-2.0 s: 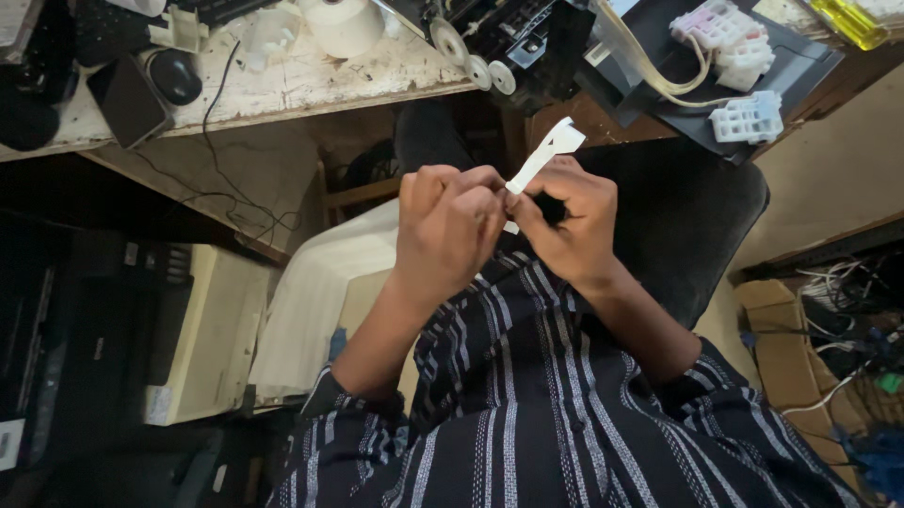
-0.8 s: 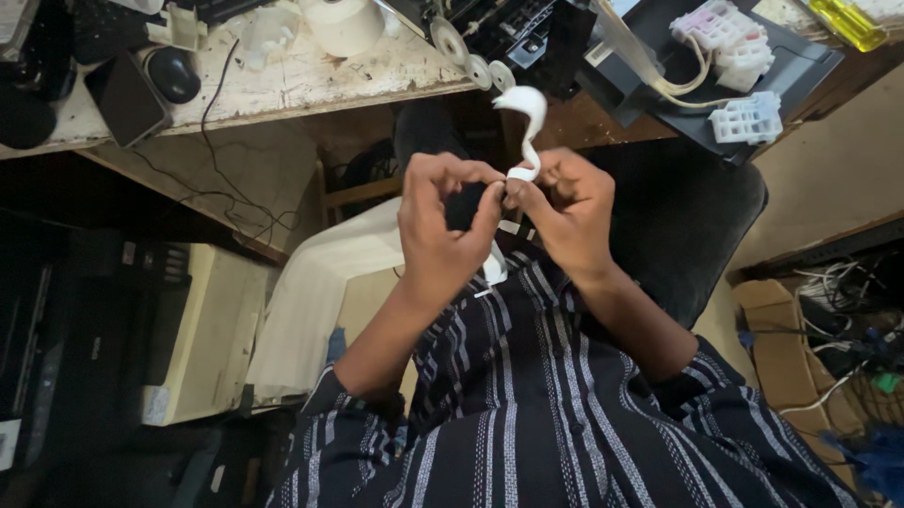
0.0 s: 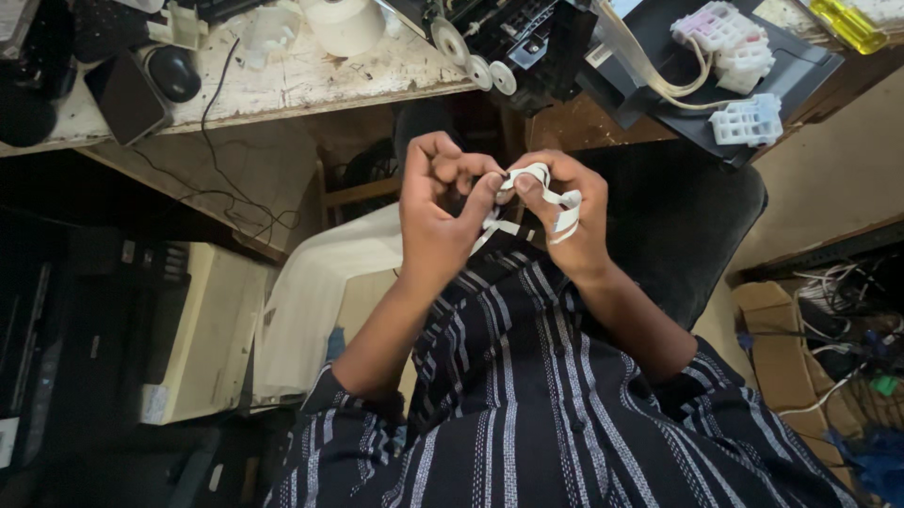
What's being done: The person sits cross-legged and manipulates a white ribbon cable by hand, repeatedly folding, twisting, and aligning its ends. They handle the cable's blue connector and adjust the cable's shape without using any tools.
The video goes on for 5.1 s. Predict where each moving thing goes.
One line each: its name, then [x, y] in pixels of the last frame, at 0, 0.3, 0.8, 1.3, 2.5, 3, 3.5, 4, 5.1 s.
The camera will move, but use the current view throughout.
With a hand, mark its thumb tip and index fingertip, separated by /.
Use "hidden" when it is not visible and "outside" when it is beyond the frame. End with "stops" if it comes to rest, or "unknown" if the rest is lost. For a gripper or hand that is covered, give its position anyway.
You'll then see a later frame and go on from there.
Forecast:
white ribbon cable with blue connector ends: [525, 172] [526, 174] [524, 180] [521, 183] [525, 197] [516, 196] [516, 195] [527, 181] [524, 177]
left hand: [496, 178]/[461, 156] [491, 178]/[457, 151] [487, 174]/[440, 165] [481, 170]/[443, 178] [369, 101]/[358, 99] [343, 101]/[336, 110] [328, 123]/[332, 114] [464, 186]/[465, 146] [503, 187]/[520, 209]
right hand: [519, 180]/[513, 175] [517, 180]/[515, 179] [509, 187]/[511, 186] [509, 189]/[507, 191] [511, 194]/[515, 198] [505, 193]/[507, 195] [503, 194]/[507, 198] [521, 187]/[515, 187] [541, 158]/[526, 150]

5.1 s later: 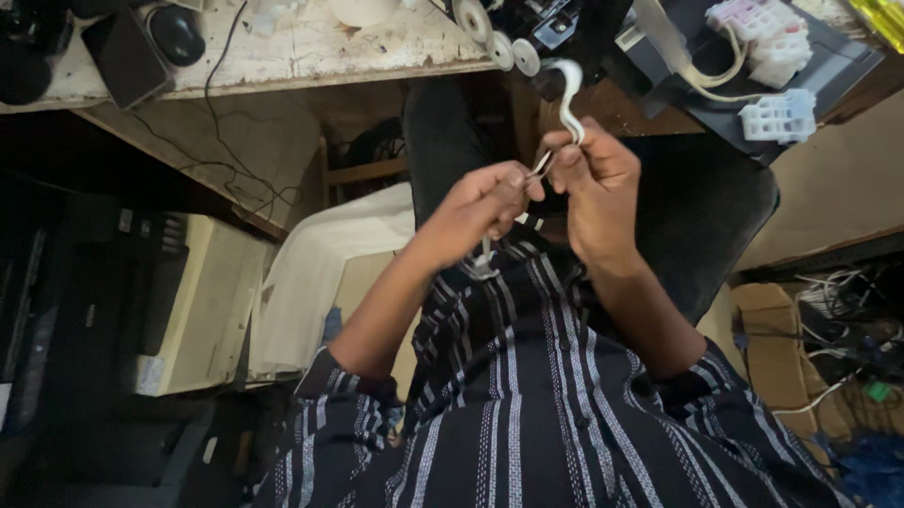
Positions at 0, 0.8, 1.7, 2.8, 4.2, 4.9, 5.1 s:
white ribbon cable with blue connector ends: [542, 164] [412, 136] [398, 129] [450, 121] [452, 127] [477, 137] [486, 142]
narrow white ribbon cable: [521, 217] [521, 217] [521, 217] [521, 217] [471, 244] [491, 157] [480, 192]
left hand: [519, 173]/[535, 197] [383, 111]/[415, 127] [372, 109]/[403, 125] [395, 107]/[405, 92] [442, 128]/[447, 111] [463, 142]/[464, 124] [475, 150]/[478, 131]
right hand: [562, 144]/[546, 136] [614, 183]/[620, 146] [600, 195]/[639, 146] [494, 125]/[489, 110] [512, 225]/[508, 213] [503, 167]/[506, 142] [509, 157]/[512, 138]

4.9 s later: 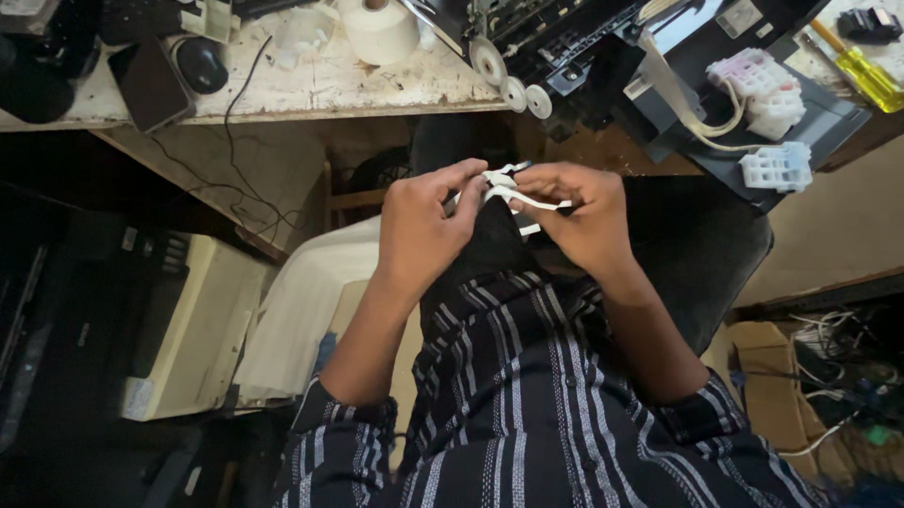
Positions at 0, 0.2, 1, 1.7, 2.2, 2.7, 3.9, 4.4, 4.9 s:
white ribbon cable with blue connector ends: [492, 175] [500, 180] [498, 181] [504, 169] [507, 184] [511, 178] [510, 196] [510, 172] [518, 185]
narrow white ribbon cable: [506, 195] [493, 228] [521, 191] [509, 192] [491, 216] [526, 196] [527, 244] [512, 246] [519, 211]
left hand: [479, 180]/[480, 162] [490, 187]/[493, 170] [498, 189]/[497, 156] [487, 174]/[493, 146] [510, 200]/[513, 165] [502, 188]/[508, 157] [514, 199]/[519, 180] [502, 179]/[502, 160] [535, 209]/[523, 163]
right hand: [515, 203]/[519, 180] [521, 194]/[525, 177] [516, 197]/[524, 166] [516, 202]/[523, 170] [528, 192]/[536, 159] [518, 200]/[523, 171] [541, 184]/[542, 166] [531, 198]/[549, 184] [544, 185]/[564, 179]

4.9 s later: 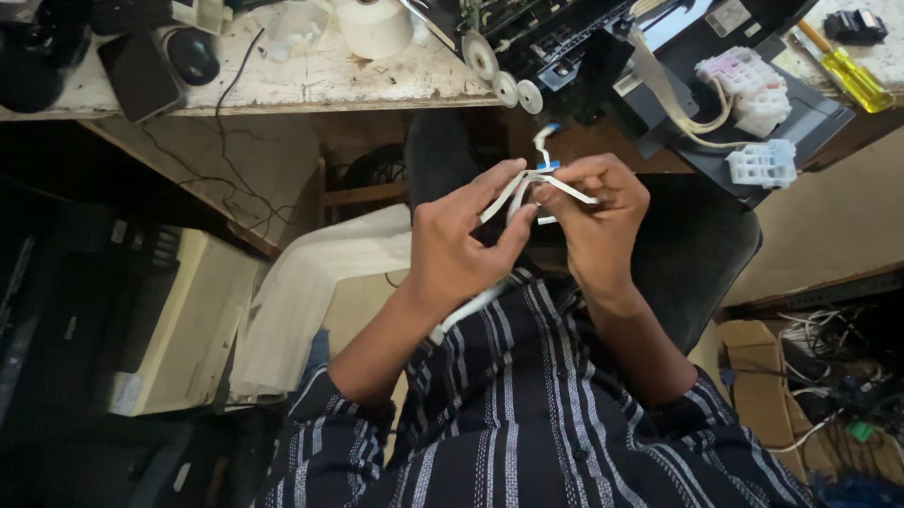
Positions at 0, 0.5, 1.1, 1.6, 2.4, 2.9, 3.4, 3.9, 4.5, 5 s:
white ribbon cable with blue connector ends: [513, 183] [513, 182] [505, 193] [498, 209] [509, 188] [516, 182] [516, 192] [551, 186] [557, 189] [560, 184]
narrow white ribbon cable: [514, 209] [498, 217] [480, 286] [479, 286] [517, 190] [520, 186] [510, 204] [539, 202] [545, 206] [551, 204]
left hand: [530, 207]/[518, 161] [517, 191]/[516, 173] [512, 193]/[509, 176] [512, 204]/[514, 188] [492, 198]/[503, 181] [485, 199]/[493, 176] [450, 223]/[464, 200] [449, 219]/[463, 197] [446, 222]/[466, 178] [442, 213]/[455, 190]
right hand: [539, 183]/[559, 177] [530, 190]/[544, 180] [522, 195]/[531, 162] [522, 205]/[531, 181] [547, 184]/[552, 168] [571, 174]/[575, 159] [608, 159]/[612, 153] [660, 151]/[667, 145] [677, 150]/[685, 139] [683, 154]/[690, 143]

